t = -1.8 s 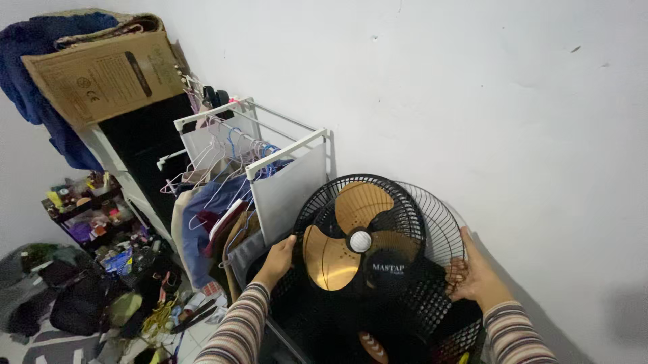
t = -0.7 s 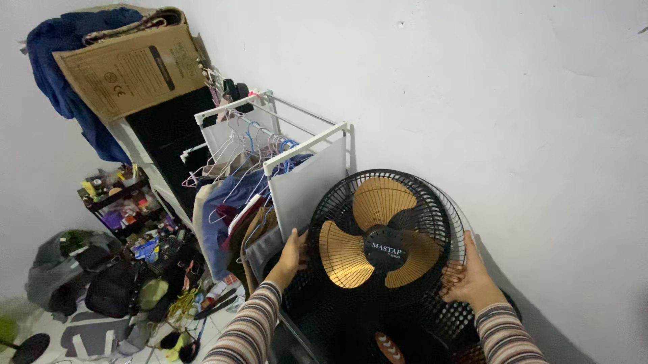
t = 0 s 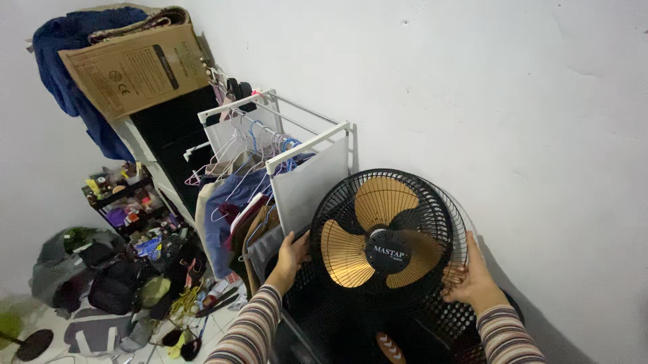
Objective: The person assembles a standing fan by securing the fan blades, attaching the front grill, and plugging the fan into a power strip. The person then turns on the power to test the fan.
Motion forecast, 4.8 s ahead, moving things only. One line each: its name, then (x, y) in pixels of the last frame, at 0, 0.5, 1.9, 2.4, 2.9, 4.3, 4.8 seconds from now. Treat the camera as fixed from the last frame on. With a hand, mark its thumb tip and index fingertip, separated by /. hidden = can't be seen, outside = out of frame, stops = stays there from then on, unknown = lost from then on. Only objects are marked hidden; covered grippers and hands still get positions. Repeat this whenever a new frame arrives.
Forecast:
black wire front grill with MASTAP badge: (389, 251) (386, 251) (373, 242) stops
left hand: (294, 232)/(313, 230) (295, 233)/(312, 231) (330, 246)/(308, 222) (331, 262)/(305, 220) stops
right hand: (471, 232)/(459, 252) (470, 232)/(454, 255) (417, 230)/(445, 234) (413, 250)/(443, 233) (420, 263)/(440, 232) (423, 265)/(442, 239) (430, 260)/(446, 241)

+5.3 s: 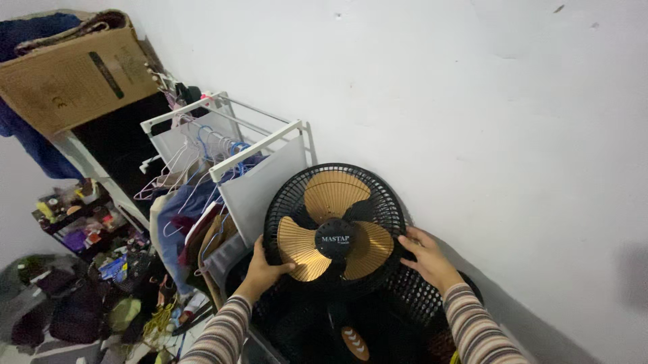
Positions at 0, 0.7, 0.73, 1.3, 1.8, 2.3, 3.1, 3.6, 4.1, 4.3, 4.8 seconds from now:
black fan with orange blades: (335, 243) (332, 241) (332, 241) (332, 241) (337, 248) (339, 252) (341, 250) (340, 249) (347, 251) stops
black wire front grill with MASTAP badge: (335, 240) (332, 238) (332, 238) (333, 239) (337, 249) (338, 254) (341, 252) (340, 251) (349, 254) stops
left hand: (294, 266)/(265, 233) (291, 265)/(265, 233) (291, 266)/(264, 233) (292, 268)/(264, 235) (296, 255)/(264, 233) (312, 211)/(290, 190) (314, 211)/(290, 191) (314, 211)/(292, 191) (307, 209)/(291, 191) (300, 221)/(284, 204) (303, 221)/(291, 204)
right hand: (401, 237)/(404, 228) (393, 232)/(401, 227) (393, 232)/(401, 227) (368, 195)/(380, 178) (368, 193)/(373, 181) (373, 191)/(373, 186) (374, 189)/(378, 184) (348, 186)/(358, 169) (324, 193)/(327, 179) (323, 191)/(325, 178) (329, 190)/(329, 178)

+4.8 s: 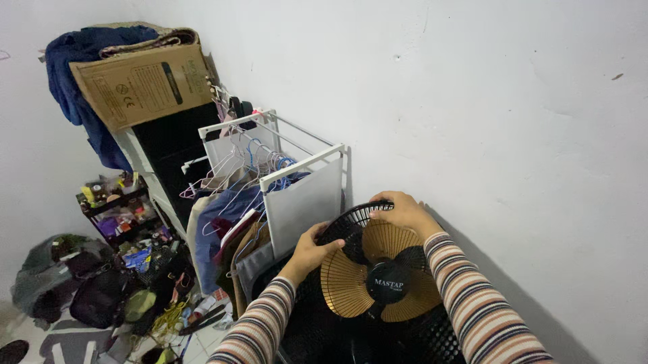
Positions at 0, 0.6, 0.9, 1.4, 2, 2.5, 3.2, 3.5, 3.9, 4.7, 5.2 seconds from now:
black fan with orange blades: (386, 281) (391, 283) (394, 284) (390, 284) (394, 285) (386, 277) (384, 275) (383, 277) (377, 276) (369, 282) (353, 276)
black wire front grill with MASTAP badge: (388, 283) (393, 285) (397, 286) (394, 285) (397, 286) (388, 276) (385, 275) (385, 277) (379, 276) (369, 287) (354, 280)
left hand: (343, 243)/(330, 223) (342, 280)/(320, 247) (342, 288)/(326, 255) (340, 287)/(329, 255) (344, 287)/(328, 255) (342, 275)/(318, 249) (342, 274)/(313, 247) (340, 276)/(318, 248) (333, 277)/(313, 249) (315, 293)/(294, 265) (301, 298)/(284, 272)
right hand: (372, 216)/(373, 204) (367, 236)/(368, 205) (350, 260)/(343, 216) (343, 263)/(333, 232) (344, 257)/(339, 218) (427, 248)/(450, 245) (424, 270)/(452, 261) (425, 272)/(451, 262) (389, 337)/(431, 323) (423, 324)/(391, 321) (412, 285)/(412, 274)

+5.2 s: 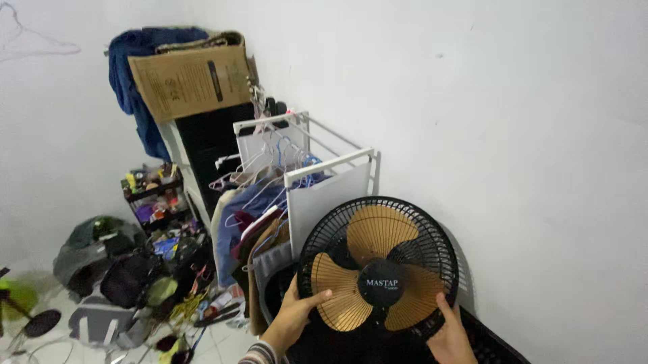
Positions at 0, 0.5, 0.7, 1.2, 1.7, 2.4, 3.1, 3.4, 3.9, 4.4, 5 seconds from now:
black fan with orange blades: (380, 278) (405, 249) (432, 240) (497, 129) (433, 173) (413, 234) (414, 238) (419, 250) (414, 267) (415, 261) (385, 249)
black wire front grill with MASTAP badge: (381, 282) (409, 240) (438, 228) (522, 99) (439, 140) (417, 204) (415, 235) (421, 238) (420, 238) (422, 239) (387, 227)
left hand: (331, 292)/(315, 267) (337, 260)/(323, 227) (346, 251)/(332, 209) (346, 153)/(322, 90) (302, 169)/(295, 125) (317, 220)/(312, 174) (320, 243)/(320, 196) (327, 245)/(325, 199) (325, 244)/(327, 202) (331, 258)/(329, 229) (326, 266)/(328, 242)
right hand: (438, 292)/(438, 283) (488, 254)/(471, 241) (540, 241)/(517, 226) outside (608, 174)/(592, 141) (537, 237)/(526, 210) (517, 270)/(510, 248) (524, 277)/(515, 258) (520, 277)/(491, 258) (520, 281)/(497, 262) (492, 271)/(472, 249)

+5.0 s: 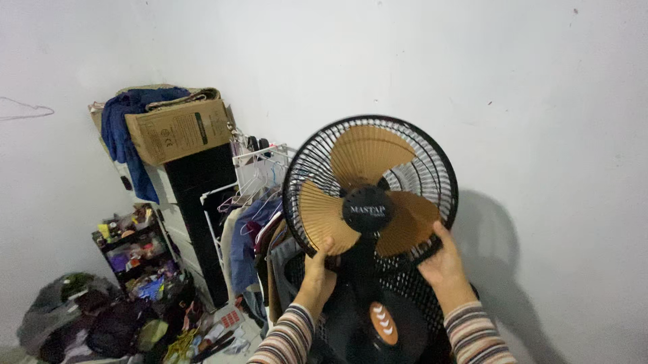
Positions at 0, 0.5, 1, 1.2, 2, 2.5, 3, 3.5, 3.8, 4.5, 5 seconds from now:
black fan with orange blades: (369, 224) (335, 219) (297, 214) (285, 211) (180, 254) (71, 297) outside outside outside outside outside
black wire front grill with MASTAP badge: (368, 209) (327, 201) (278, 197) (258, 194) (166, 230) (59, 256) outside outside outside outside outside
black power cord with plug: hidden hidden hidden hidden (393, 224) (233, 194) (120, 300) outside outside outside outside
left hand: (331, 241)/(328, 229) (285, 234)/(296, 224) (228, 241)/(243, 227) (200, 244)/(226, 228) (102, 288)/(126, 270) outside/(5, 303) outside outside outside outside outside
right hand: (435, 224)/(423, 216) (445, 218)/(407, 220) (344, 303)/(328, 284) (343, 304)/(323, 295) (396, 223)/(419, 236) (239, 193)/(244, 200) (119, 266)/(95, 283) (1, 300)/outside outside outside outside

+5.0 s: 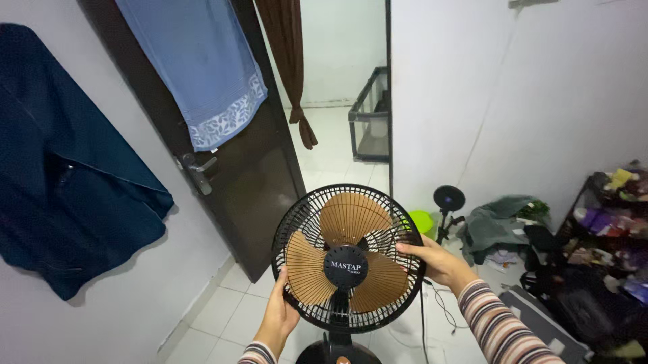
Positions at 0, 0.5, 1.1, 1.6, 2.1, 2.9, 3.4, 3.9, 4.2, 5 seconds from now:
black fan with orange blades: (346, 273) (328, 225) (309, 203) (310, 205) (319, 219) (322, 226) (321, 231) (320, 233) (323, 240) (323, 240)
black wire front grill with MASTAP badge: (345, 267) (326, 218) (307, 194) (309, 196) (317, 214) (318, 228) (318, 237) (315, 238) (317, 246) (317, 246)
black power cord with plug: (422, 298) (383, 221) hidden hidden (354, 210) (350, 217) (346, 223) (348, 226) (352, 221) (353, 214)
left hand: (282, 268)/(299, 265) (278, 221)/(298, 230) (276, 195)/(293, 206) (285, 191)/(296, 203) (294, 210)/(305, 218) (291, 226)/(303, 233) (289, 235)/(299, 241) (279, 235)/(293, 246) (306, 222)/(300, 221) (347, 212)/(349, 216)
right hand: (398, 247)/(394, 237) (365, 207)/(364, 205) (342, 191)/(344, 196) (340, 196)/(346, 199) (343, 214)/(349, 211) (341, 231)/(348, 223) (339, 244)/(345, 231) (346, 238)/(347, 234) (354, 223)/(352, 226) (364, 211)/(366, 218)

